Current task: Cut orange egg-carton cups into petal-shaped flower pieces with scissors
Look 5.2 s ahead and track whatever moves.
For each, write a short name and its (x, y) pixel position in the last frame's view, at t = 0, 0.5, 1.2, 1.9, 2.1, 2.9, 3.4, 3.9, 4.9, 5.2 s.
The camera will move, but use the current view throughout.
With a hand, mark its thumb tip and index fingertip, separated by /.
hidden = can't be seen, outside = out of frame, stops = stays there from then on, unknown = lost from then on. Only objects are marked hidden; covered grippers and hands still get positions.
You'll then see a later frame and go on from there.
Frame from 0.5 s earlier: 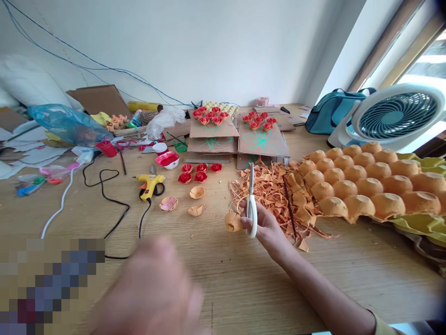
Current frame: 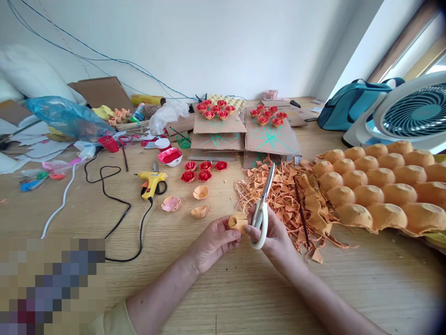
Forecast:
white-handled scissors: (263, 205) (248, 219) (242, 231) (244, 235) (245, 236) (243, 236) (244, 235) (243, 237) (257, 211) (257, 209)
orange egg-carton cup: (238, 222) (223, 213) (217, 211) (221, 215) (221, 215) (220, 212) (219, 210) (216, 209) (233, 232) (232, 230)
left hand: (243, 233)/(243, 222) (226, 221)/(222, 219) (224, 222)/(221, 217) (230, 226)/(230, 222) (231, 227)/(231, 222) (227, 225)/(226, 222) (225, 222)/(224, 219) (220, 219)/(221, 215) (232, 233)/(236, 233) (233, 228)/(230, 231)
right hand: (245, 226)/(250, 215) (242, 231)/(247, 233) (239, 245)/(249, 244) (238, 248)/(245, 249) (238, 249)/(244, 249) (239, 250)/(244, 251) (239, 248)/(247, 252) (238, 249)/(248, 253) (241, 243)/(246, 225) (242, 237)/(246, 222)

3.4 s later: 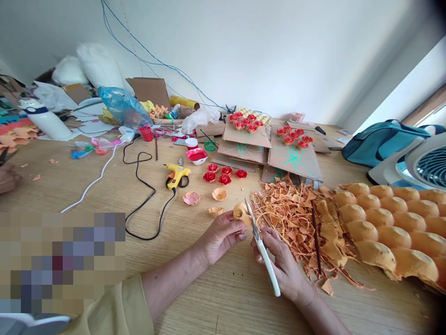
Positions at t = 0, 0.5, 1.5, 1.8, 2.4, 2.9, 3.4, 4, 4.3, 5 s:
white-handled scissors: (259, 243) (259, 244) (277, 223) (276, 221) (265, 231) (256, 236) stops
orange egg-carton cup: (241, 213) (239, 211) (251, 236) (249, 235) (242, 221) (234, 217) (234, 218) (238, 225) stops
left hand: (246, 225)/(244, 222) (243, 221)/(242, 218) (253, 236)/(252, 239) (251, 233)/(247, 235) (240, 217)/(237, 218) (240, 217)/(237, 218) (242, 221)/(238, 220) (246, 226)/(247, 224) (246, 227)/(247, 224) (248, 230)/(250, 228)
right hand: (255, 253)/(259, 260) (253, 253)/(260, 261) (257, 249)/(263, 234) (258, 244)/(263, 230) (260, 245)/(261, 246) (257, 251)/(265, 251) (258, 249)/(265, 250) (257, 252)/(260, 248) stops

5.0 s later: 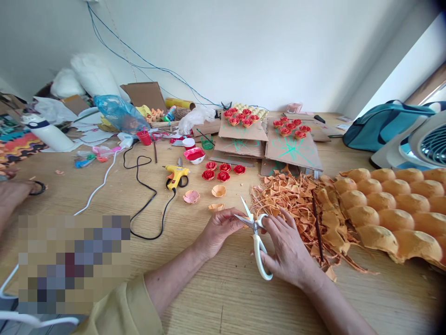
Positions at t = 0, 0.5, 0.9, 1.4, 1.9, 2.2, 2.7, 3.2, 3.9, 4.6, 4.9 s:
white-handled scissors: (256, 231) (256, 233) (255, 235) (255, 234) (263, 225) (270, 219) (266, 217) (273, 212) (266, 219) (256, 228) (254, 233)
orange egg-carton cup: (236, 221) (234, 219) (233, 216) (231, 217) (242, 220) (243, 226) (247, 239) (250, 231) (249, 222) (232, 205) (232, 205)
left hand: (246, 223)/(248, 221) (245, 223)/(249, 222) (244, 222)/(246, 224) (240, 220)/(241, 222) (241, 220)/(236, 222) (241, 223)/(235, 226) (252, 240)/(251, 225) (259, 250)/(256, 218) (252, 234)/(251, 211) (235, 212)/(232, 196) (235, 214)/(232, 196)
right hand: (257, 247)/(261, 238) (258, 248)/(265, 245) (257, 249)/(267, 249) (257, 245)/(266, 251) (260, 233)/(268, 243) (264, 228)/(265, 235) (255, 236)/(255, 225) (258, 231)/(261, 222) (254, 236)/(256, 226) (251, 241)/(259, 244) (249, 246)/(254, 249)

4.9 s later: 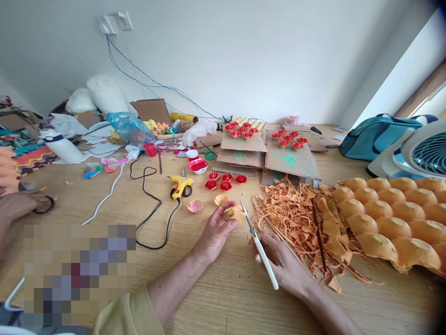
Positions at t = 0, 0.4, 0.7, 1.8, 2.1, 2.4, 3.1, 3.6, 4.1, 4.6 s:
white-handled scissors: (257, 242) (257, 242) (257, 241) (258, 242) (258, 243) (257, 243) (273, 222) (269, 225) (262, 240) (269, 230)
orange egg-carton cup: (235, 214) (238, 217) (239, 219) (235, 214) (235, 213) (234, 213) (247, 226) (248, 241) (242, 232) (244, 231)
left hand: (238, 222)/(234, 205) (242, 225)/(238, 209) (244, 227)/(239, 210) (240, 223)/(235, 206) (238, 220)/(233, 204) (238, 220)/(233, 205) (248, 233)/(245, 216) (248, 234)/(246, 231) (240, 229)/(246, 214) (242, 229)/(246, 221)
right hand: (252, 254)/(257, 258) (251, 254)/(253, 256) (251, 255)/(254, 257) (254, 251)/(259, 260) (254, 251)/(259, 260) (253, 252)/(261, 262) (258, 243)/(261, 232) (254, 248)/(260, 239) (266, 242)/(259, 258) (274, 233)/(260, 245)

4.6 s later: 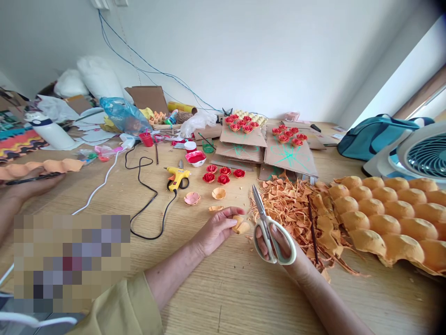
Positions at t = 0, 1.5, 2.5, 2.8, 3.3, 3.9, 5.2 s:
white-handled scissors: (266, 223) (253, 232) (259, 224) (260, 226) (261, 226) (261, 229) (282, 210)
orange egg-carton cup: (240, 224) (234, 216) (245, 207) (250, 208) (244, 209) (241, 207) (256, 228)
left hand: (239, 222)/(243, 214) (243, 219)/(242, 220) (253, 208)/(252, 212) (253, 211)/(253, 212) (251, 214)/(252, 215) (246, 214)/(247, 215) unknown
right hand: (270, 226)/(256, 238) (256, 243)/(260, 243) (257, 236)/(266, 236) (259, 238)/(267, 239) (261, 238)/(269, 237) (261, 239)/(272, 242) (266, 226)/(267, 219)

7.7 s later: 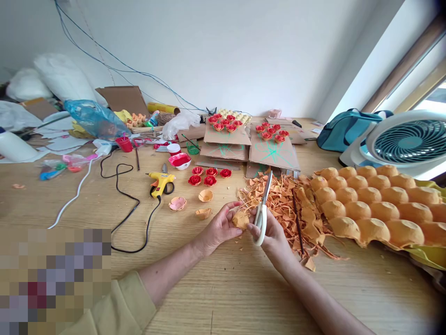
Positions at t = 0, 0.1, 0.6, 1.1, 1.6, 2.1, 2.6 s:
white-handled scissors: (263, 207) (264, 208) (260, 213) (250, 223) stops
orange egg-carton cup: (240, 219) (241, 219) (239, 218) (232, 206) stops
left hand: (244, 232)/(242, 205) (244, 231)/(242, 204) (243, 228)/(240, 208) (234, 214)/(229, 197) (234, 211)/(227, 195) (234, 210)/(228, 197) (237, 211)/(229, 199)
right hand: (247, 226)/(251, 217) (247, 226)/(251, 217) (243, 230)/(249, 221) (242, 235)/(247, 235) (240, 237)/(242, 241) stops

